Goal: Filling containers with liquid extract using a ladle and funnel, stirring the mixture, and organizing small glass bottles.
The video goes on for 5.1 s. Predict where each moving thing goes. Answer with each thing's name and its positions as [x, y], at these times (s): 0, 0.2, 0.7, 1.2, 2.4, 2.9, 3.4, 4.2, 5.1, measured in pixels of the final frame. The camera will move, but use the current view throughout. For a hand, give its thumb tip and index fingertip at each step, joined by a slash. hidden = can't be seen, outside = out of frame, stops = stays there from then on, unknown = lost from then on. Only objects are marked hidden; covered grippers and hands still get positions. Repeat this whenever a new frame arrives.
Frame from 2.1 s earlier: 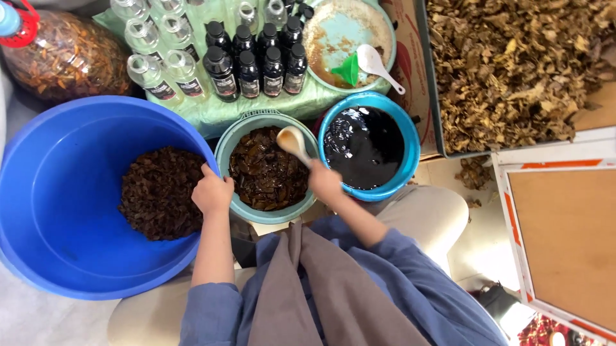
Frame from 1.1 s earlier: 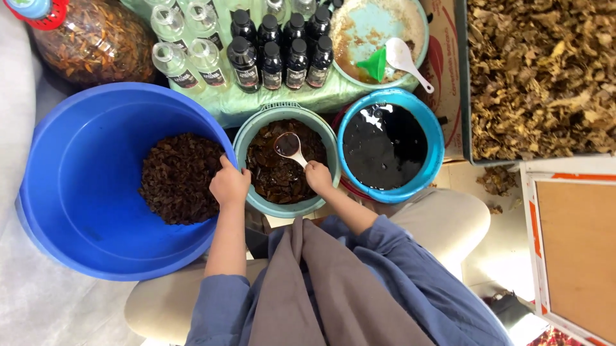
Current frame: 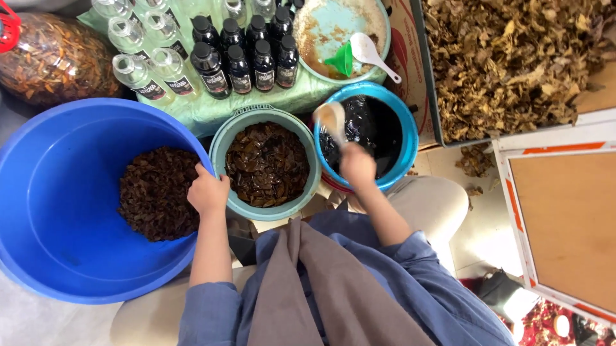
white plastic ladle: [333, 123] [281, 155] [276, 156] [274, 153] [300, 142] [277, 153] [273, 146] [348, 143] [277, 147]
right hand: [346, 153]/[346, 154] [297, 169]/[296, 173] [282, 168]/[285, 169] [295, 164]/[291, 172] [319, 162]/[321, 167] [287, 167]/[288, 169] [294, 160]/[288, 168] [363, 161]/[361, 164] [291, 169]/[295, 169]

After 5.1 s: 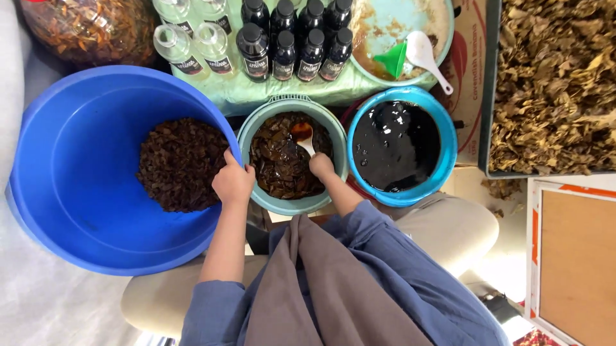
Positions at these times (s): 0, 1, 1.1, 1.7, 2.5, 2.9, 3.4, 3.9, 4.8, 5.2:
white plastic ladle: [304, 137] [349, 158] [373, 153] [329, 138] [304, 144] [307, 152] [375, 153] [355, 133] [307, 142] [309, 147]
right hand: [315, 163]/[318, 163] [368, 181]/[361, 186] [384, 178]/[377, 183] [348, 166]/[348, 164] [315, 156]/[311, 161] [326, 169]/[322, 179] [386, 177]/[380, 183] [371, 170]/[369, 167] [319, 154]/[318, 158] [327, 162]/[323, 171]

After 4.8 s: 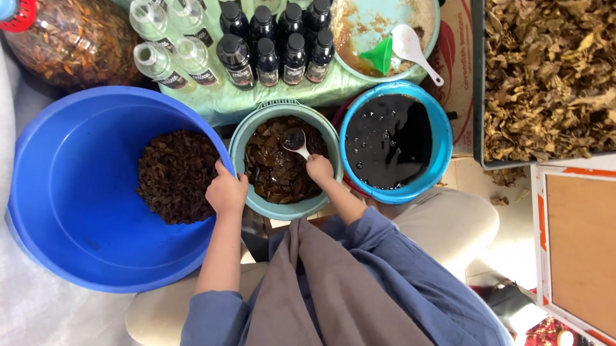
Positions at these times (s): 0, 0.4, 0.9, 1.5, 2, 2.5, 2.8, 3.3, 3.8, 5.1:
white plastic ladle: [298, 145] [300, 150] [364, 148] [317, 139] [294, 147] [297, 150] [301, 164] [367, 153] [318, 145] [308, 156]
right hand: [311, 156]/[310, 160] [318, 163]/[315, 173] [375, 172]/[369, 179] [333, 163]/[334, 166] [305, 159]/[307, 165] [311, 161]/[309, 167] [319, 178]/[317, 186] [378, 173]/[373, 180] [336, 169]/[337, 169] [325, 171]/[322, 177]

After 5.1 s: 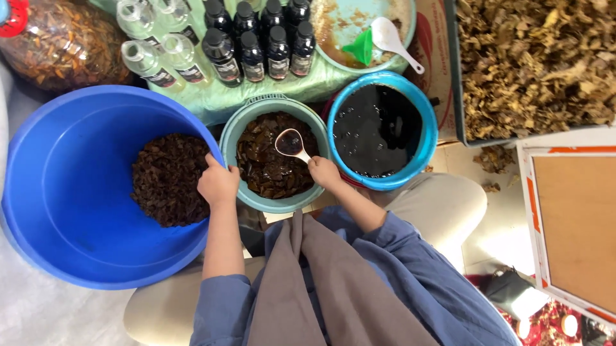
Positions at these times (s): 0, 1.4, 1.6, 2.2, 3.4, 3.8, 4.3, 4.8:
white plastic ladle: [294, 147] [281, 166] [279, 162] [254, 142] [257, 131] [285, 134] [284, 169] [271, 148]
right hand: [311, 160]/[309, 168] [300, 174]/[299, 176] [295, 166]/[294, 169] [272, 159]/[271, 161] [282, 133]/[281, 132] [302, 154]/[302, 156] [299, 188]/[299, 188] [291, 163]/[294, 167]

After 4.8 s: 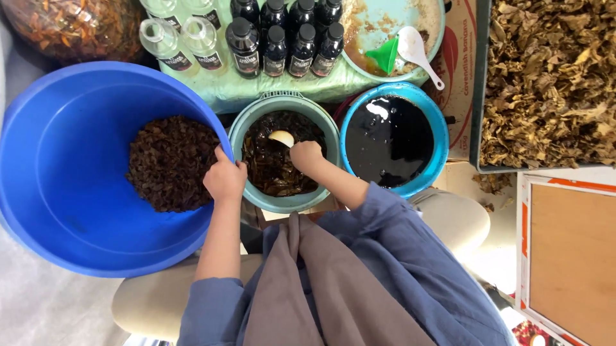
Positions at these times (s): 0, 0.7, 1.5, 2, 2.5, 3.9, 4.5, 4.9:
white plastic ladle: [283, 139] [278, 135] [295, 146] [279, 137] [277, 166] [307, 172] stops
small clear glass bottle: hidden hidden hidden hidden hidden outside outside [346, 36]
left hand: [235, 163]/[219, 149] [235, 163]/[219, 149] [236, 163]/[220, 148] [237, 163]/[220, 149] [238, 160]/[222, 146] [238, 160]/[219, 147] [240, 159]/[221, 147] [256, 162]/[225, 139]
right hand: [301, 157]/[304, 162] [300, 144]/[300, 147] [311, 159]/[311, 161] [297, 150]/[294, 144] [299, 177]/[299, 175] outside outside [352, 51]/outside

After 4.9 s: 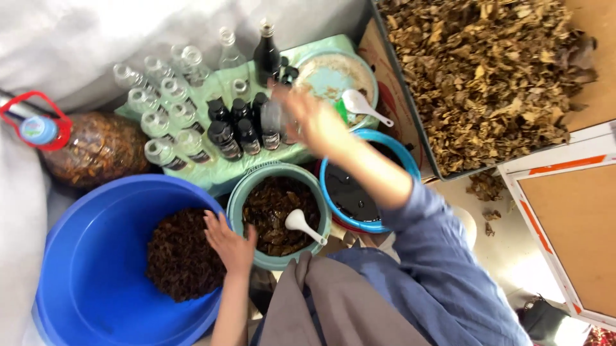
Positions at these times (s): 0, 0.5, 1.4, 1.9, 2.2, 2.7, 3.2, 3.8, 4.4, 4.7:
white plastic ladle: [300, 224] [300, 224] [300, 224] [300, 224] [300, 224] [300, 224] [303, 216] [351, 188] [352, 186] [361, 166]
green plastic funnel: [341, 110] [341, 110] [370, 145] [337, 168] [321, 189] [287, 212] [264, 228] [285, 203] [296, 200] [290, 205]
small clear glass bottle: [272, 113] [288, 232] [305, 248] [298, 221] [302, 220] [286, 238] [292, 232] [298, 227] [304, 226] [299, 230]
left hand: [250, 225]/[219, 212] [306, 240]/[287, 228] [322, 260]/[299, 239] [315, 233]/[287, 216] [314, 230]/[287, 212] [303, 229]/[278, 214] [298, 235]/[285, 229] [313, 216]/[297, 207] [321, 219]/[297, 207] [314, 221]/[291, 213]
right hand: [290, 120]/[271, 89] [312, 174]/[307, 152] [375, 153]/[371, 150] [353, 182]/[350, 180] [339, 203]/[333, 201] [321, 214]/[320, 203] [318, 228]/[318, 230] [365, 199]/[364, 199] [364, 198]/[363, 196] [376, 182]/[375, 183]

